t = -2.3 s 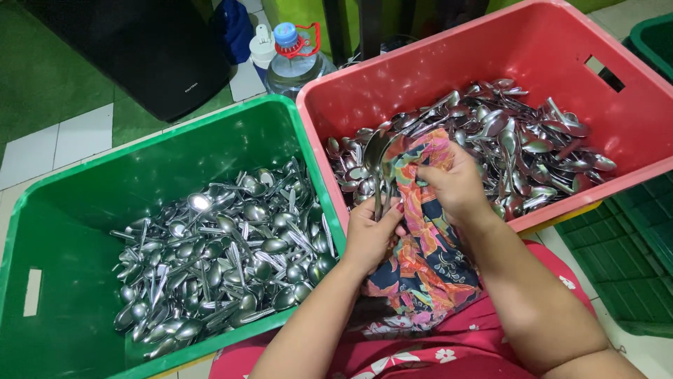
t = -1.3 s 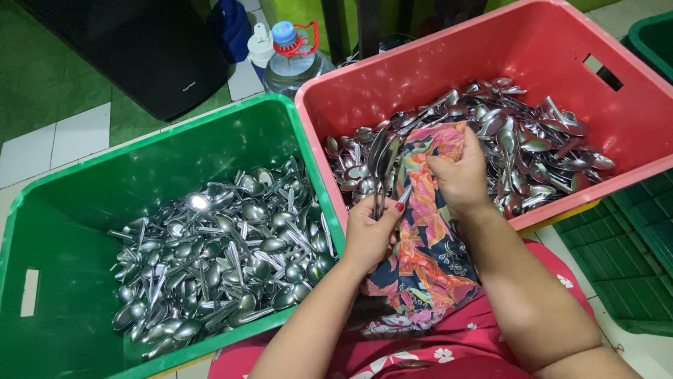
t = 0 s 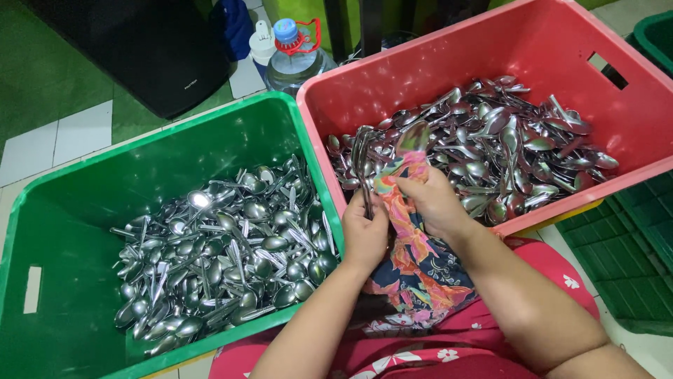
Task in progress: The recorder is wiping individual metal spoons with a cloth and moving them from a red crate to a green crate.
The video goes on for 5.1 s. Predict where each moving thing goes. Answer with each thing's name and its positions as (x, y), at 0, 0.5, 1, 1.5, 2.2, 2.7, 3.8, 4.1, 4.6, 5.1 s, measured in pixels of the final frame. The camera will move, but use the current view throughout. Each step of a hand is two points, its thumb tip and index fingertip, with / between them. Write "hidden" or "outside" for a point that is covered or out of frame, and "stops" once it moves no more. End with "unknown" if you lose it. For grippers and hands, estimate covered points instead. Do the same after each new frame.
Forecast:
floral cloth: (417, 247) (426, 232) (419, 248) (419, 253) (425, 236) (423, 237) (424, 237) (428, 232) (422, 237) (417, 248)
metal spoon: (404, 160) (437, 148) (426, 132) (396, 130) hidden hidden hidden hidden hidden hidden
metal spoon: (366, 171) (370, 173) (358, 175) (373, 175) (380, 173) (385, 171) (416, 174) (419, 174) (411, 174) (407, 159)
metal spoon: (360, 173) (362, 173) (353, 176) (366, 177) (377, 176) (378, 174) (374, 174) (375, 174) (358, 176) (355, 177)
left hand: (379, 206)/(385, 208) (395, 202)/(387, 209) (397, 203)/(381, 212) (375, 200)/(385, 208) (399, 202)/(400, 199) (404, 205)/(401, 202) (399, 202)/(399, 202) (401, 203)/(401, 202) (390, 203)/(390, 203) (385, 201)/(384, 203)
right hand: (390, 179)/(391, 175) (435, 148)/(434, 145) (403, 195)/(400, 181) (405, 194)/(398, 179) (443, 139)/(445, 136) (426, 164)/(416, 148) (426, 156)/(428, 143) (441, 148)/(438, 150) (419, 165)/(415, 159) (400, 175)/(400, 170)

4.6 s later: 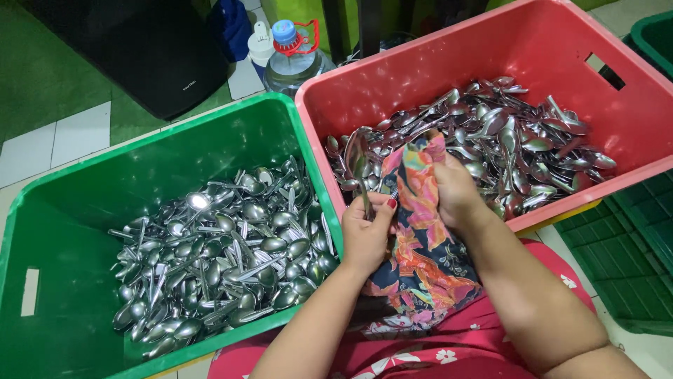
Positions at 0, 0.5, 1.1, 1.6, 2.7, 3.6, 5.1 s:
metal spoon: (412, 174) (408, 158) (430, 137) (440, 119) hidden hidden hidden
metal spoon: (360, 176) (356, 176) (359, 179) (364, 178) (399, 182) (416, 178) (430, 149)
left hand: (391, 202)/(391, 203) (387, 201)/(385, 203) (394, 199)/(388, 206) (384, 196)/(388, 203) (400, 212)/(404, 234) (401, 208)/(404, 230) (391, 204)/(404, 215)
right hand: (420, 165)/(416, 159) (401, 175)/(401, 170) (405, 177)/(404, 165) (413, 178)/(411, 166) (412, 172)/(407, 162) (440, 146)/(443, 138) (431, 159)/(427, 153)

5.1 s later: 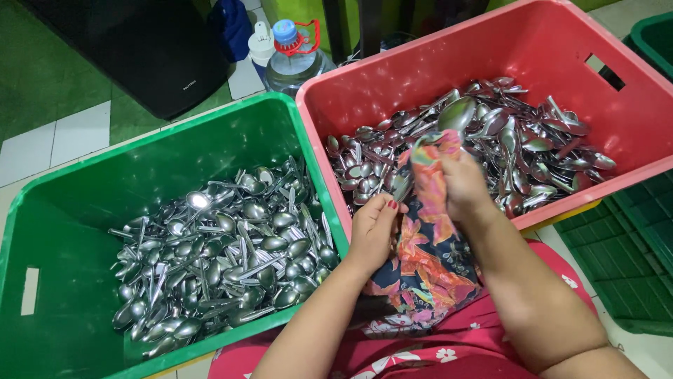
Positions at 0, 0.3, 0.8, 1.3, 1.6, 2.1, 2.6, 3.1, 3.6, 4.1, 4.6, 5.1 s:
floral cloth: (426, 237) (426, 237) (420, 252) (419, 248) (445, 222) (437, 225) (469, 211) (491, 229) (481, 232) (487, 214) (485, 223) (479, 239)
metal spoon: (431, 147) (434, 143) (415, 131) hidden hidden hidden hidden hidden hidden hidden hidden hidden
left hand: (392, 203)/(405, 213) (399, 201)/(398, 216) (393, 213)/(398, 224) (392, 213)/(402, 210) (427, 220)/(393, 176) (415, 226)/(412, 238) (435, 243)/(424, 206) (424, 255)/(442, 236) (418, 239)/(420, 243) (358, 124)/(360, 121) (366, 137)/(358, 140) (346, 145)/(347, 151)
right hand: (432, 158)/(428, 152) (432, 160)/(428, 148) (406, 189)/(401, 176) (405, 186)/(403, 160) (468, 157)/(451, 143) (492, 153)/(474, 143) (503, 193)/(488, 185) (516, 142)/(500, 141) (496, 159)/(474, 167) (501, 137)/(494, 139) (493, 168)/(489, 175) (474, 174)/(469, 178)

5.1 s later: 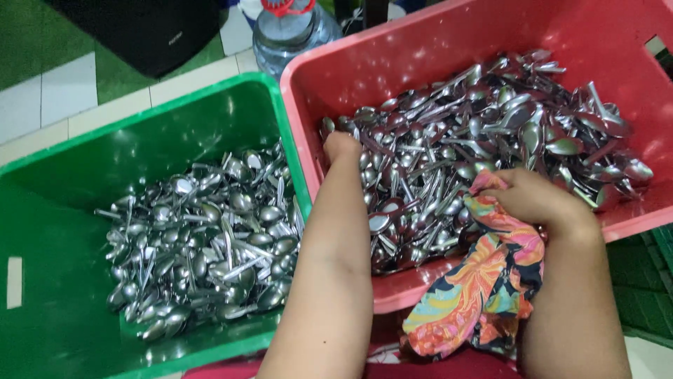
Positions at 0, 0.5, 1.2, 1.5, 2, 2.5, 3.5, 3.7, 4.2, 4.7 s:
floral cloth: (484, 274) (496, 266) (497, 271) (487, 280) (486, 280) (486, 274) stops
left hand: (344, 138)/(346, 144) (356, 130)/(349, 132) (355, 98)/(348, 98) (422, 137)/(422, 124) (426, 224)/(424, 230) (438, 204)/(418, 197) (443, 248)/(429, 232) (455, 243)/(420, 225) (437, 212)/(431, 210) (444, 214)/(433, 207)
right hand: (487, 198)/(481, 198) (481, 205)/(473, 207) (478, 206)/(475, 214) (481, 205)/(475, 207) (475, 212)/(471, 209) (471, 208)/(468, 209) stops

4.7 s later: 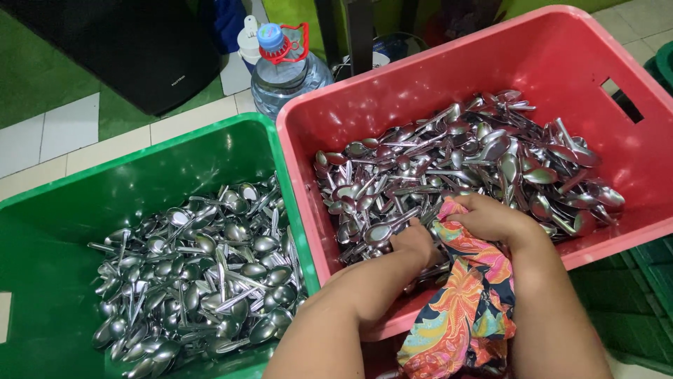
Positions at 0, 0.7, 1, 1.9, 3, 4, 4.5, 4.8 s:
handful of metal spoons: hidden hidden hidden hidden (347, 185) (348, 168) (348, 182) (355, 183)
left hand: (424, 235)/(415, 229) (428, 234)/(413, 219) (412, 225)/(416, 208) (370, 145)/(358, 130) (379, 189)/(358, 185) (349, 152)/(356, 146) (370, 180)/(363, 177) (382, 184)/(378, 182)
right hand: (445, 227)/(443, 226) (446, 226)/(445, 223) (449, 225)/(446, 223) (460, 223)/(453, 226) (457, 203)/(450, 209) (455, 202)/(447, 207) (447, 206)/(445, 208) (445, 206)/(443, 207)

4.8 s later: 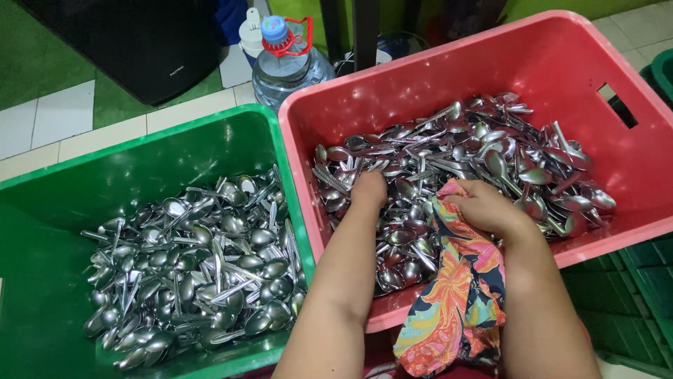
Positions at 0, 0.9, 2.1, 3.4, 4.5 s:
left hand: (379, 183)/(375, 181) (383, 182)/(360, 189) (396, 185)/(394, 178) (391, 181)/(397, 179) (367, 191)/(365, 193)

